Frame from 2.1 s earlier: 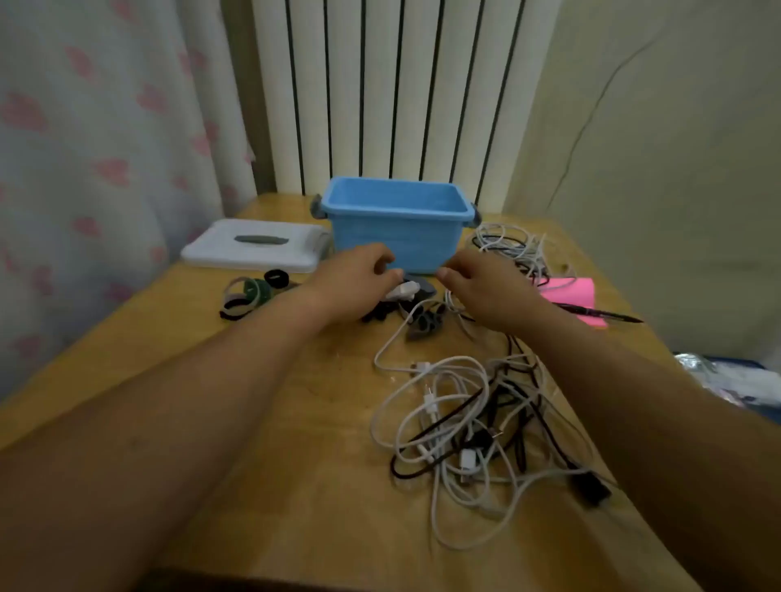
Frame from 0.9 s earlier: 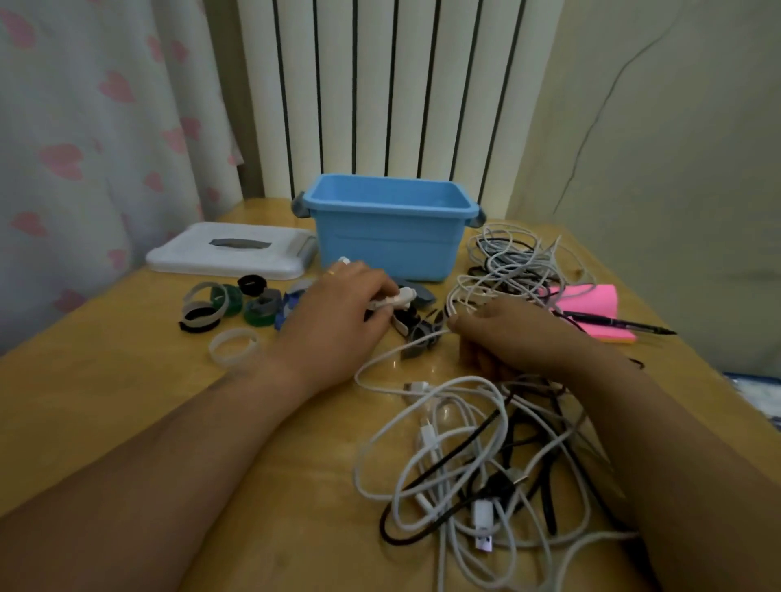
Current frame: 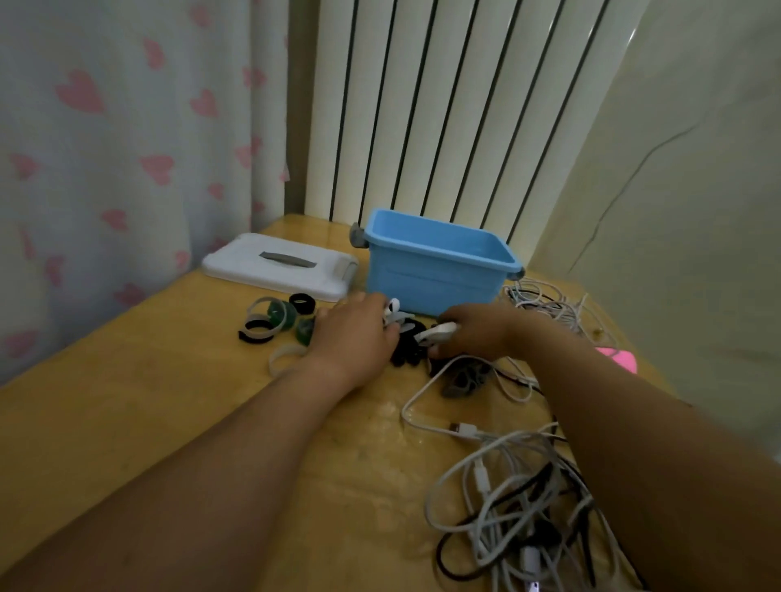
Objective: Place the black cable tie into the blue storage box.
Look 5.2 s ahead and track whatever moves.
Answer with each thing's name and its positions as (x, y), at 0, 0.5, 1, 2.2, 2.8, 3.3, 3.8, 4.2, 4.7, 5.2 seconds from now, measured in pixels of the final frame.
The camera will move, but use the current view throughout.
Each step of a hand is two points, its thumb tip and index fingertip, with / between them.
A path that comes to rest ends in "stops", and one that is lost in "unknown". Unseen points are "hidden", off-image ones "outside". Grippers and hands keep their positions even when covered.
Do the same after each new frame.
white cable tie bundle: (437, 332) (455, 311) (462, 225) hidden hidden hidden hidden hidden hidden hidden
grey and white cable tie bundle: (393, 312) (416, 320) (394, 239) hidden hidden hidden hidden hidden hidden hidden
black cable tie bunch: (406, 341) (406, 341) (406, 341) (398, 340) (397, 315) (458, 207) hidden hidden hidden hidden
grey and black cable tie bunch: (464, 378) (464, 378) (464, 378) (464, 378) (464, 378) (464, 378) (464, 378) (464, 378) (466, 377) (446, 367)
left hand: (395, 320)/(389, 308) (413, 320)/(408, 318) (398, 236)/(395, 236) (398, 339)/(409, 317) (385, 306)/(399, 283) (383, 289)/(388, 261) (409, 328)/(424, 298) (419, 345)/(416, 337) (448, 362)/(427, 355) (419, 333)/(435, 334)
right hand: (426, 352)/(436, 331) (451, 312)/(451, 306) (464, 229)/(461, 226) (423, 333)/(432, 350) (394, 328)/(403, 335) (461, 224)/(462, 208) (478, 227)/(467, 221) (469, 331)/(471, 341) (475, 376)/(460, 342) (437, 389)/(433, 337)

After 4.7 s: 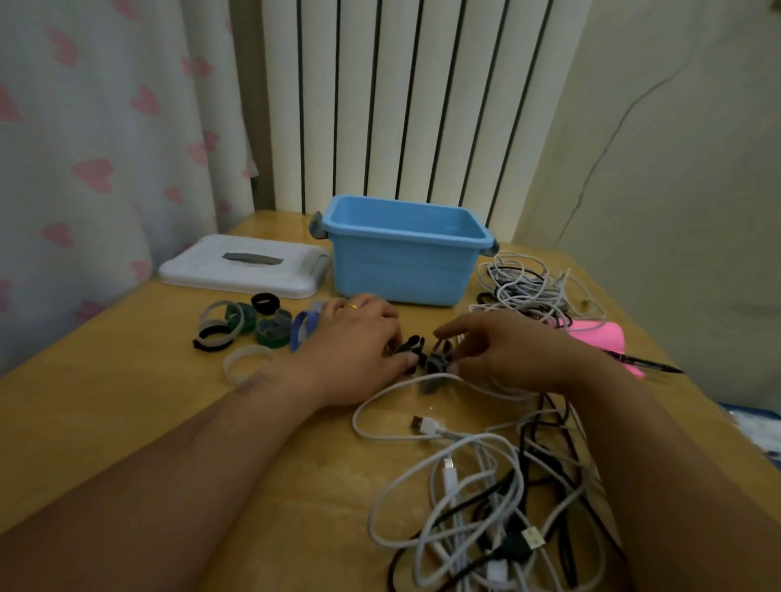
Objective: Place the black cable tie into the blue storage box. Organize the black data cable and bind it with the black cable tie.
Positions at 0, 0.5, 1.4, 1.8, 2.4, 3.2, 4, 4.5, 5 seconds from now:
grey and black cable tie bunch: (436, 366) (415, 357) (422, 187) hidden hidden hidden hidden hidden hidden
small black cable tie bunch: (412, 350) (412, 350) (412, 350) (363, 329) (376, 297) hidden hidden hidden hidden
black data cable: (464, 531) (464, 531) (464, 531) (464, 531) (464, 531) (464, 531) (464, 531) (415, 446) (405, 469)
white USB cable: (449, 486) (449, 486) (449, 486) (449, 486) (449, 486) (449, 486) (480, 503) (434, 389) (403, 369)
left hand: (419, 351)/(399, 346) (387, 323)/(406, 323) (293, 267)/(316, 267) (342, 319)/(306, 316) (359, 303)/(362, 308) (252, 199)/(300, 217) (479, 510)/(486, 449) (435, 342)/(420, 315) (368, 351)/(394, 316)
right hand: (448, 363)/(431, 329) (409, 381)/(404, 326) (412, 212)/(445, 192) (363, 344)/(347, 319) (361, 316)/(362, 314) (414, 202)/(432, 196) (549, 546)/(521, 472) (499, 430)/(516, 438) (447, 460)/(450, 454)

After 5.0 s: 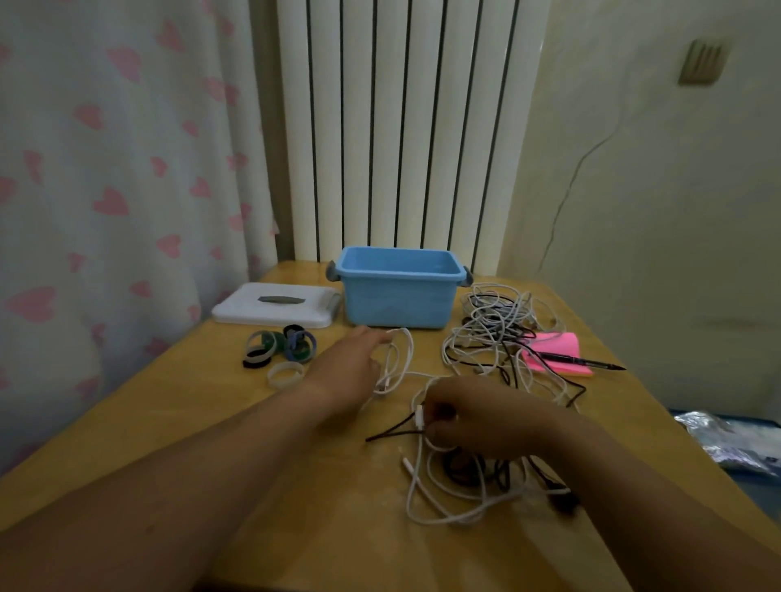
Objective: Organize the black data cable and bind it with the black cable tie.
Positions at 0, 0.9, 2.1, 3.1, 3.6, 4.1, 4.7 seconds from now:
black data cable: (397, 427) (392, 316) (436, 333) (406, 308) (360, 282) (429, 337) (379, 287)
white USB cable: (397, 369) (428, 404) stops
left hand: (372, 360)/(391, 335) (368, 292)/(388, 299) (429, 328)/(437, 352) (417, 309)/(428, 314) (371, 285)/(375, 295) (452, 345)/(432, 348) (386, 288)/(386, 314)
right hand: (429, 428)/(431, 426) (451, 313)/(452, 302) (446, 329)/(454, 337) (417, 349)/(408, 337) (436, 353)/(441, 355) (457, 334)/(455, 332) (457, 326)/(456, 336)

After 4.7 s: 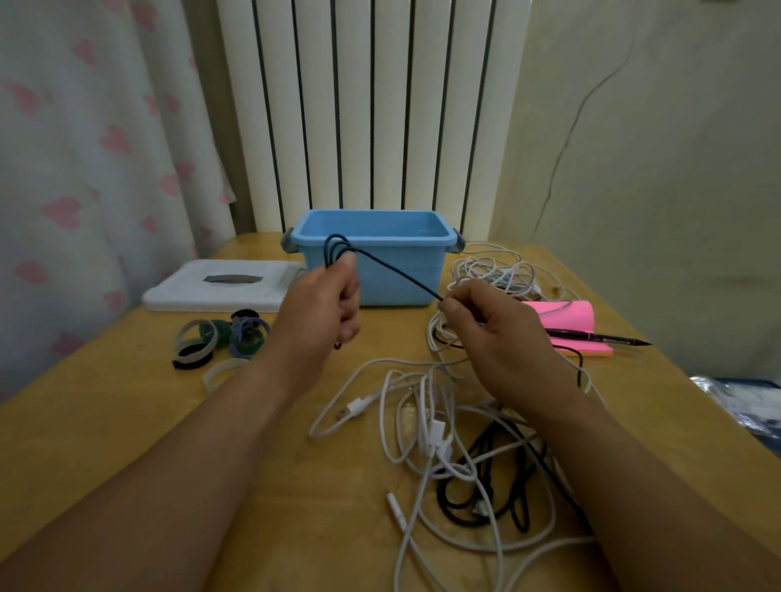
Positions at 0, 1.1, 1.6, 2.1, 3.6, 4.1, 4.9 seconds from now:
black data cable: (339, 254) (368, 273) (405, 304) (345, 270) (416, 306) (372, 279) (406, 291)
left hand: (352, 255)/(353, 291) (392, 284)/(379, 288) (409, 309)/(405, 333) (368, 260)/(360, 309) (437, 317)/(432, 336) (397, 275)/(404, 297) (432, 305)/(432, 305)
right hand: (449, 302)/(448, 315) (441, 324)/(444, 322) (438, 307)/(446, 313) (447, 303)/(436, 309) (438, 298)/(434, 307) (433, 306)/(436, 319) (431, 312)/(429, 311)

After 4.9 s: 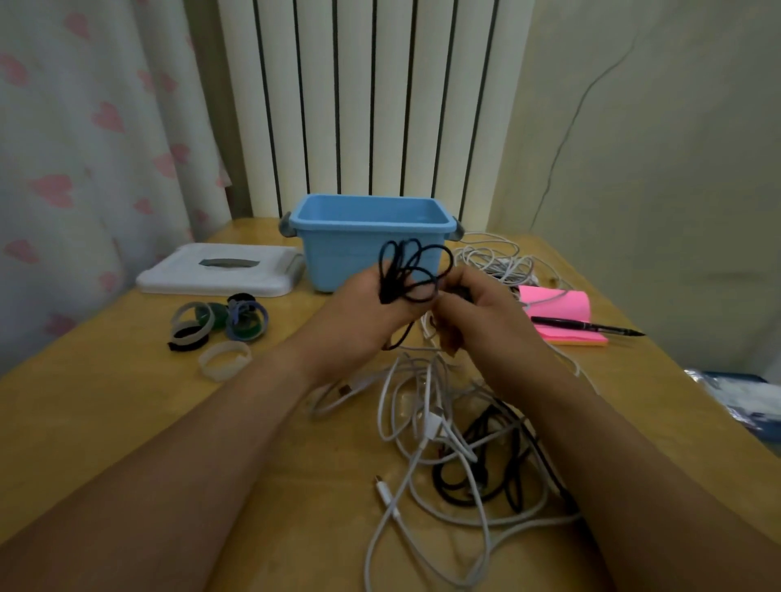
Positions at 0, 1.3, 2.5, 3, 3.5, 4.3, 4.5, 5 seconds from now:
black data cable: (405, 276) (418, 262) (66, 243) (75, 240) (136, 245) (356, 264) (361, 263) (354, 254)
black cable tie loop: (187, 341) (187, 341) (187, 341) (182, 343) (207, 288) (343, 281) stops
left hand: (431, 290)/(431, 290) (422, 279)/(406, 286) (65, 238)/(103, 269) (74, 241)/(116, 270) (134, 243)/(165, 275) (354, 290)/(374, 285) (342, 267)/(354, 304) (330, 253)/(356, 282)
right hand: (430, 297)/(427, 297) (411, 237)/(420, 258) (208, 313)/(203, 324) (201, 335)/(177, 331) (218, 288)/(213, 296) (357, 276)/(355, 287) (355, 282)/(357, 290) (352, 278)/(350, 286)

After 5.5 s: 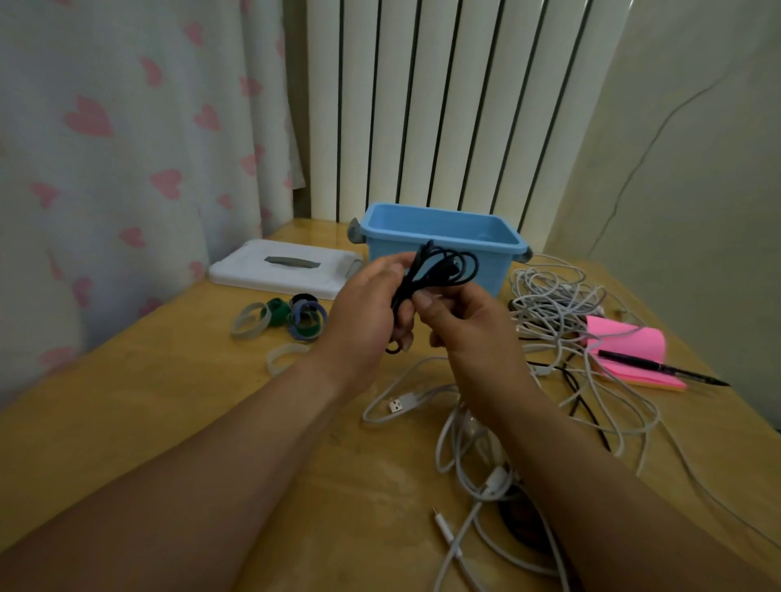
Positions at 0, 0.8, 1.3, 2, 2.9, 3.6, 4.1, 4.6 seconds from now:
black data cable: (427, 276) (430, 275) (428, 275) (431, 270) (446, 274) (445, 280) (441, 273) (468, 237)
black cable tie loop: (410, 290) (416, 293) (418, 292) (422, 288) (428, 287) (428, 283) (430, 283) (471, 234)
left hand: (393, 268)/(426, 264) (406, 262)/(417, 284) (408, 278)/(427, 296) (409, 277)/(420, 297) (429, 300)/(428, 293) (419, 286)/(429, 307) (411, 283)/(420, 303) (347, 258)/(359, 268)
right hand: (426, 297)/(421, 289) (435, 294)/(430, 297) (433, 295)/(434, 300) (437, 295)/(428, 293) (441, 294)/(434, 300) (428, 289)/(413, 295) (434, 288)/(419, 291) (465, 244)/(465, 241)

